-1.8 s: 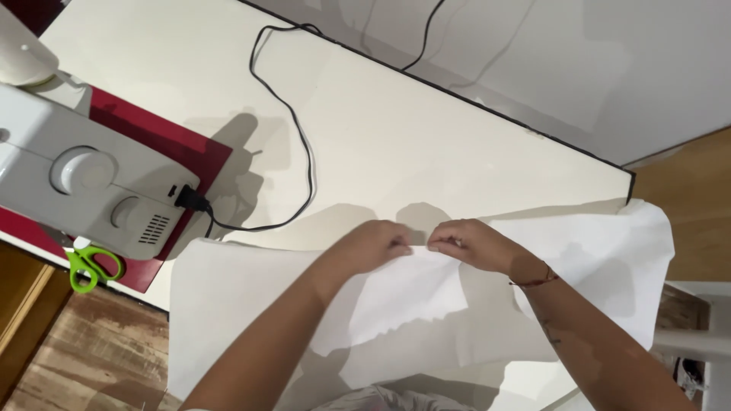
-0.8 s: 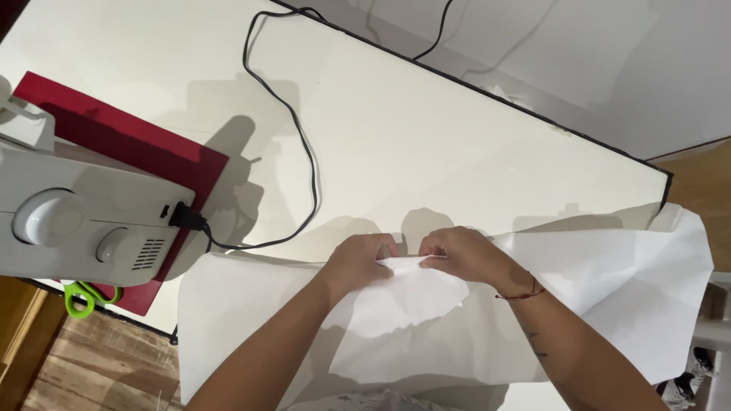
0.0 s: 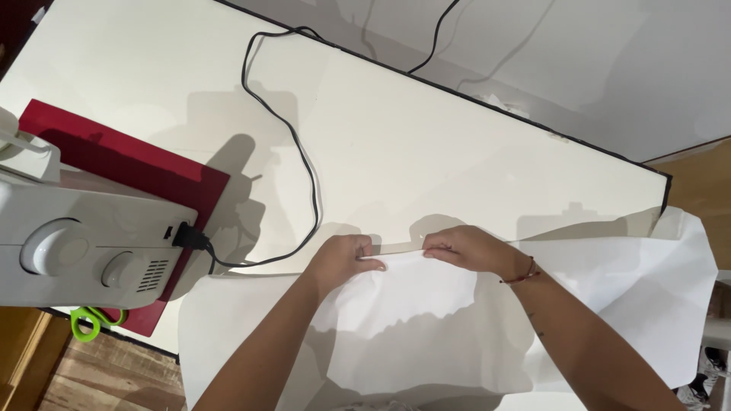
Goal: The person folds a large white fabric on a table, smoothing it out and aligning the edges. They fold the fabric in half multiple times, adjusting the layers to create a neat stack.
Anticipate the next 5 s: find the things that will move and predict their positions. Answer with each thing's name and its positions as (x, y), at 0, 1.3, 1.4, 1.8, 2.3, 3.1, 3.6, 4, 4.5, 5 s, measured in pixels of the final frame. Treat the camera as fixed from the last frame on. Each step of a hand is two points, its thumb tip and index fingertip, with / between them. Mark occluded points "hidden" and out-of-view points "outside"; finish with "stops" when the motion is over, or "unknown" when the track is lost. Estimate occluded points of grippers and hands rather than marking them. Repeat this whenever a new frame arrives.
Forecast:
large white fabric: (445, 322) (446, 315) (442, 319) (450, 337) (447, 340) (425, 338) (421, 331) (429, 330) (435, 329) (438, 330)
left hand: (381, 268)/(370, 266) (398, 254)/(396, 249) (387, 258)/(380, 252) (335, 274)/(328, 275) (317, 307)/(318, 299) (296, 274)/(306, 260) (326, 267)/(323, 262) (334, 264)/(328, 262) (330, 261)/(331, 259) (327, 265)/(322, 260)
right hand: (430, 253)/(429, 257) (476, 246)/(502, 254) (482, 243)/(507, 253) (483, 254)/(492, 259) (350, 296)/(346, 285) (344, 272)/(336, 255) (348, 261)/(349, 267) (362, 254)/(363, 259) (388, 261)/(397, 264) (427, 258)/(430, 263)

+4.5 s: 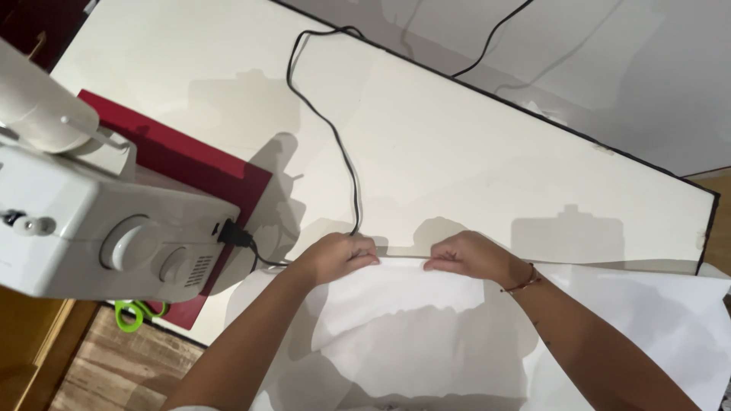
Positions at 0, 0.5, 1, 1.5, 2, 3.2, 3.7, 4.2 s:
large white fabric: (480, 337) (481, 337) (478, 340) (433, 350) (403, 360) (410, 353) (446, 334) (467, 308)
left hand: (373, 262)/(373, 260) (370, 266)/(364, 261) (343, 275)/(338, 265) (274, 301)/(281, 286) (249, 302)/(258, 288) (267, 271)/(268, 271) (294, 244)/(301, 246) (257, 232)/(258, 223)
right hand: (431, 265)/(439, 268) (469, 264)/(471, 270) (502, 260)/(525, 271) (337, 272)/(327, 266) (314, 304)/(315, 291) (321, 267)/(324, 273) (405, 220)/(402, 226) (486, 252)/(497, 224)

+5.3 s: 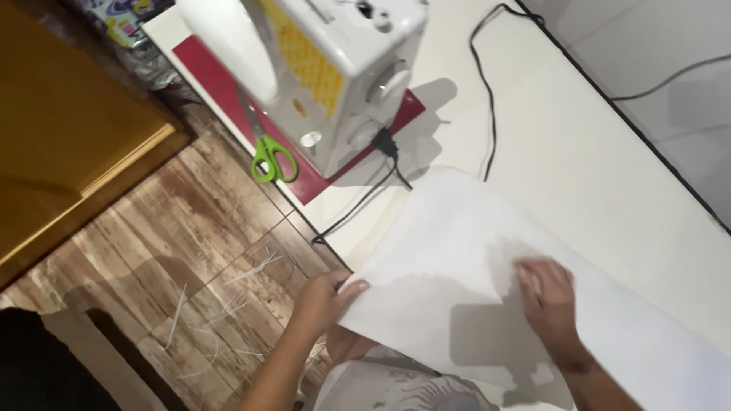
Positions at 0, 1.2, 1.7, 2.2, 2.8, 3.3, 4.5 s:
large white fabric: (537, 314) (536, 270) (559, 289) (582, 291) (597, 278) (603, 279) (585, 266)
left hand: (365, 284)/(360, 287) (371, 215)/(370, 204) (399, 271)/(400, 264) (432, 251)/(425, 246) (463, 261)/(458, 254) (468, 268)/(463, 264) (344, 238)/(381, 242)
right hand: (519, 274)/(513, 265) (412, 292)/(410, 276) (428, 291)/(429, 273) (465, 279)/(471, 274) (479, 281)/(476, 273) (483, 285)/(481, 276) (473, 304)/(466, 295)

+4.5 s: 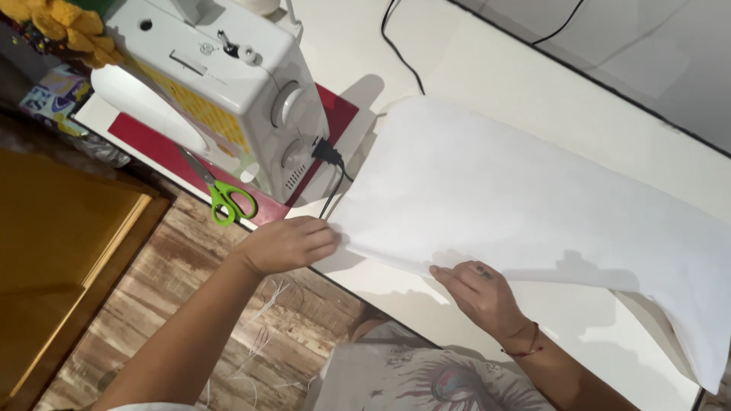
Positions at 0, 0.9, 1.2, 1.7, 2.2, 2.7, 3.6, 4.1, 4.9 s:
large white fabric: (531, 211) (527, 229) (525, 231) (525, 238) (524, 239) (525, 240) (526, 241) (521, 241) (526, 244)
left hand: (311, 254)/(343, 248) (411, 302)/(418, 278) (416, 291)/(417, 285) (406, 287)/(404, 284) (400, 288)/(402, 283) (394, 289)/(402, 264) (420, 288)/(415, 282) (402, 297)/(403, 290) (457, 294)/(450, 288)
right hand: (444, 278)/(432, 272) (438, 293)/(435, 287) (440, 285)/(434, 281) (445, 290)/(440, 288) (449, 288)/(442, 286) (448, 282)/(443, 279) (447, 290)/(444, 283) (459, 303)/(458, 299) (492, 306)/(490, 293)

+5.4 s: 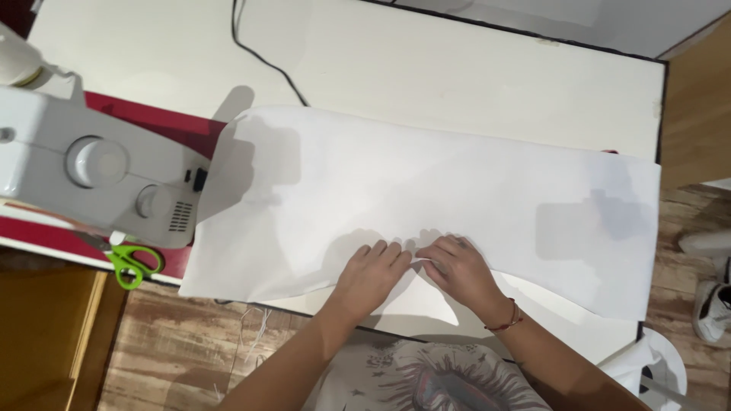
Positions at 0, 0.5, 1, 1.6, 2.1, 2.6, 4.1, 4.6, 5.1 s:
large white fabric: (428, 203) (429, 200) (424, 195) (424, 207) (425, 207) (431, 219) (483, 266) (509, 291) (401, 168)
left hand: (401, 266)/(405, 256) (398, 260)/(394, 262) (382, 260)/(379, 262) (306, 306)/(349, 297) (284, 339)/(310, 303) (459, 165)/(455, 141) unknown
right hand: (424, 261)/(419, 257) (426, 260)/(423, 258) (445, 262)/(434, 251) (467, 287)/(452, 270) (469, 309)/(471, 268) (468, 302)/(469, 275) outside/(727, 268) outside outside

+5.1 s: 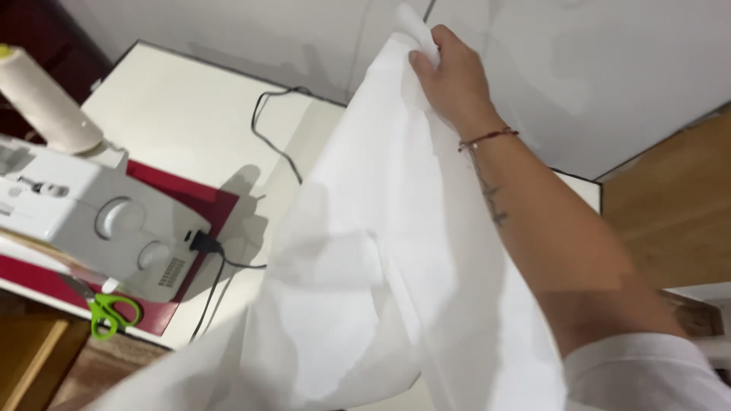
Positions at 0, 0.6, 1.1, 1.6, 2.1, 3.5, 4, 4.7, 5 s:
large white fabric: (377, 245) (369, 234) (379, 214) (386, 225) (379, 238) (432, 292) (419, 295) (450, 264) (453, 257)
right hand: (416, 61)/(424, 62) (459, 282)/(463, 280) (540, 335)/(552, 335) (504, 303)/(515, 307) (436, 333)/(443, 310) (553, 348)/(545, 330) (545, 370)/(544, 359) (519, 289)/(515, 281) (510, 296)/(526, 276)

